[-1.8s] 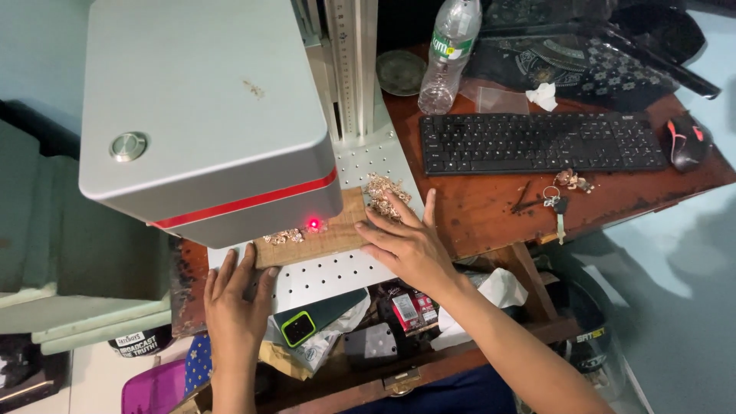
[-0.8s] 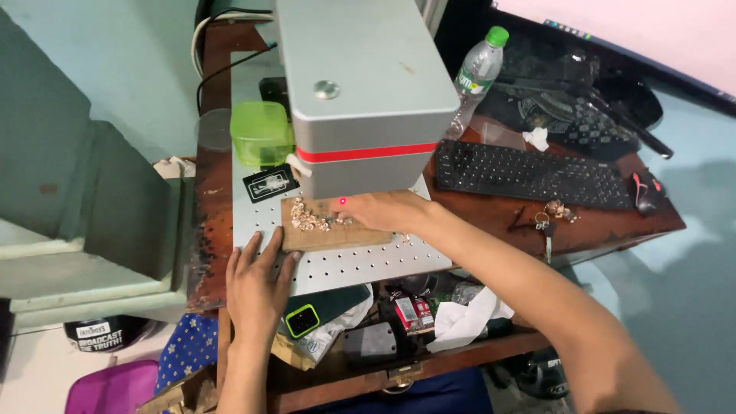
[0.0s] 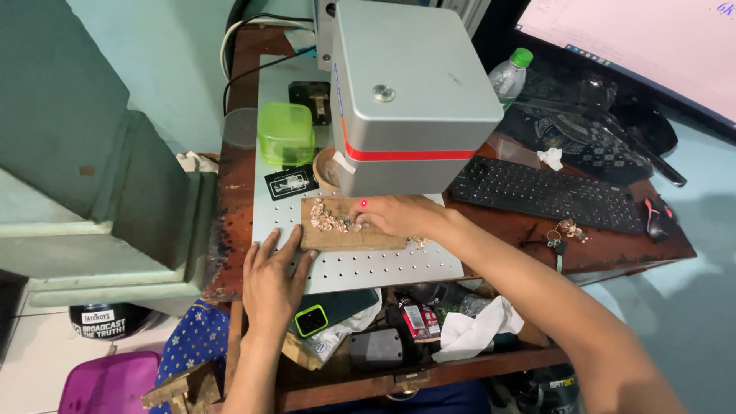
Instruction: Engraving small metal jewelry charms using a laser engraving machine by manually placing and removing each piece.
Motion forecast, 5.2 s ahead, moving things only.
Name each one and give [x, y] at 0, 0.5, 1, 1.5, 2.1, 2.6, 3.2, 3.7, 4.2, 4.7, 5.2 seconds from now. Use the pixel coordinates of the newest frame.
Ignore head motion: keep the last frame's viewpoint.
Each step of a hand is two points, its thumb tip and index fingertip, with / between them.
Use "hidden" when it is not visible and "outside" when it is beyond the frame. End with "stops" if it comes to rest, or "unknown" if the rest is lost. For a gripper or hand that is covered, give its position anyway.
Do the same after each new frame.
right hand: [360, 220]/[348, 218] [360, 221]/[354, 222] [348, 220]/[349, 218] [344, 212]/[350, 208] [400, 254]/[409, 216] [409, 251]/[405, 235] [409, 250]/[407, 234] [410, 250]/[407, 234] [409, 250]/[407, 233] [414, 252]/[425, 224] [425, 251]/[431, 227]

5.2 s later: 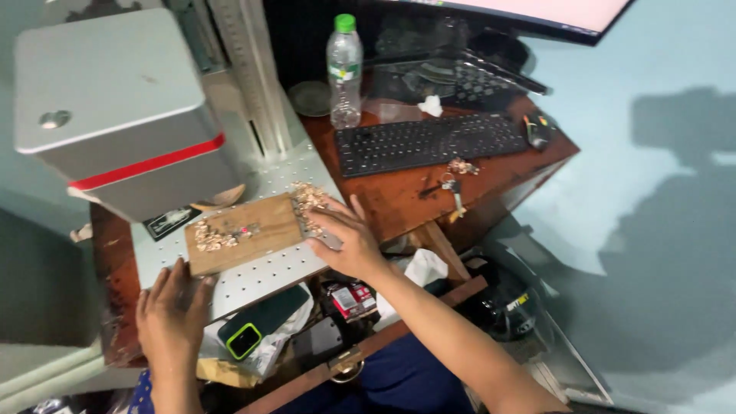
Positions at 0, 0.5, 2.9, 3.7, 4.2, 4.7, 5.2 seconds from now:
small metal charm: [245, 230] [245, 230] [245, 230] [262, 219] [317, 196] hidden hidden
left hand: [212, 283]/[180, 262] [206, 281]/[185, 260] [255, 247]/[228, 222] [229, 267]/[198, 249] [221, 264]/[196, 242] [228, 244]/[227, 232] [232, 230]/[235, 227]
right hand: [309, 240]/[307, 215] [311, 241]/[309, 221] [322, 259]/[320, 230] [261, 222]/[254, 213] [313, 204]/[312, 198] [320, 204]/[313, 192] [298, 224]/[287, 210]

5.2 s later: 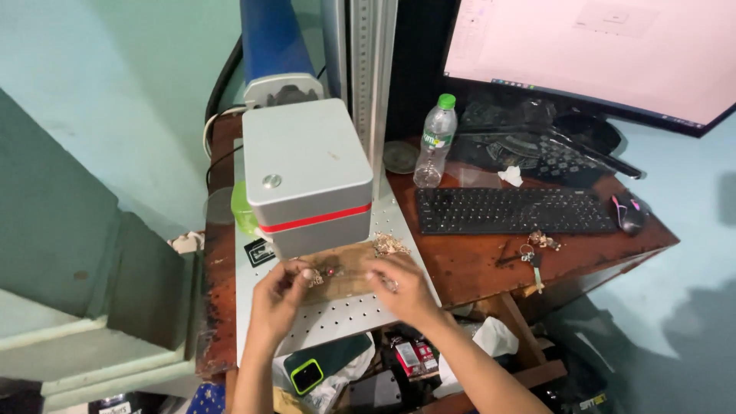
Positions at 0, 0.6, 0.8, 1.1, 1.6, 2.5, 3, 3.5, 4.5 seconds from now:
small metal charm: [308, 273] [318, 287] [323, 282] [324, 268] [326, 267] stops
left hand: [308, 274]/[310, 272] [320, 297]/[320, 284] [325, 299]/[325, 281] [305, 282]/[299, 268] [280, 271]/[280, 262] [268, 283]/[262, 272] [295, 309]/[278, 284] [291, 303]/[277, 281] [288, 303]/[276, 281]
right hand: [368, 278]/[361, 264] [329, 288]/[322, 284] [330, 284]/[324, 283] [332, 277]/[328, 274] [330, 272]/[328, 268] [356, 259]/[358, 243] [375, 291]/[372, 269] [376, 294]/[374, 276] [375, 300]/[375, 279]

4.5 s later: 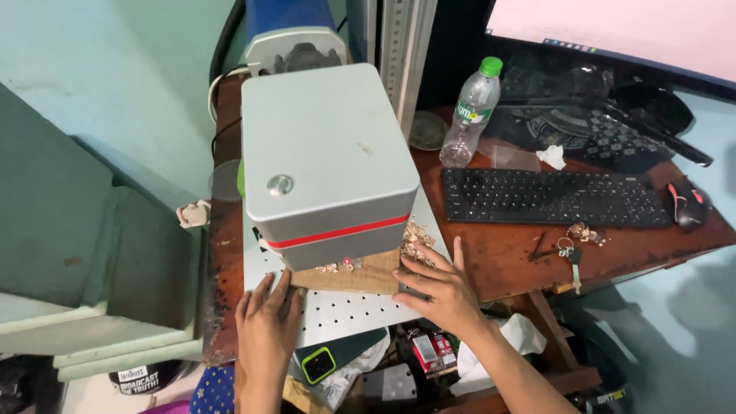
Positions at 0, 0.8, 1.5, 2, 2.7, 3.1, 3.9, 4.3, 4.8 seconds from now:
wooden board: [345, 269] [345, 269] [345, 269] [345, 269] [340, 278] [334, 277] [331, 279] [332, 278] [344, 283]
pile of rose-gold charms: [415, 244] [415, 244] [415, 244] [415, 244] [411, 250] [398, 232] [383, 221] [373, 222] [381, 220]
left hand: [299, 296]/[286, 271] [300, 296]/[286, 271] [299, 297]/[285, 272] [301, 300]/[291, 271] [280, 307]/[279, 292] [281, 306]/[278, 287] [282, 302]/[272, 280] [319, 313]/[268, 270] [321, 322]/[280, 264]
right hand: [394, 299]/[395, 276] [394, 298]/[394, 275] [395, 299]/[395, 276] [350, 280]/[352, 260] [403, 279]/[401, 227] [387, 242]/[376, 222] [386, 237]/[374, 225] [372, 226]/[364, 220] [379, 211]/[371, 206]

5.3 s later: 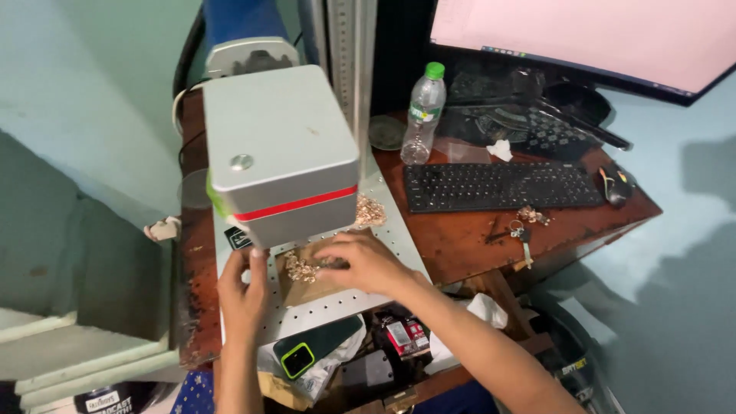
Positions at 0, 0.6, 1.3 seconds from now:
left hand: [260, 253]/[265, 253] [320, 283]/[311, 265] [321, 275]/[320, 264]
right hand: [319, 275]/[315, 260] [328, 263]/[320, 254] [323, 271]/[325, 253]

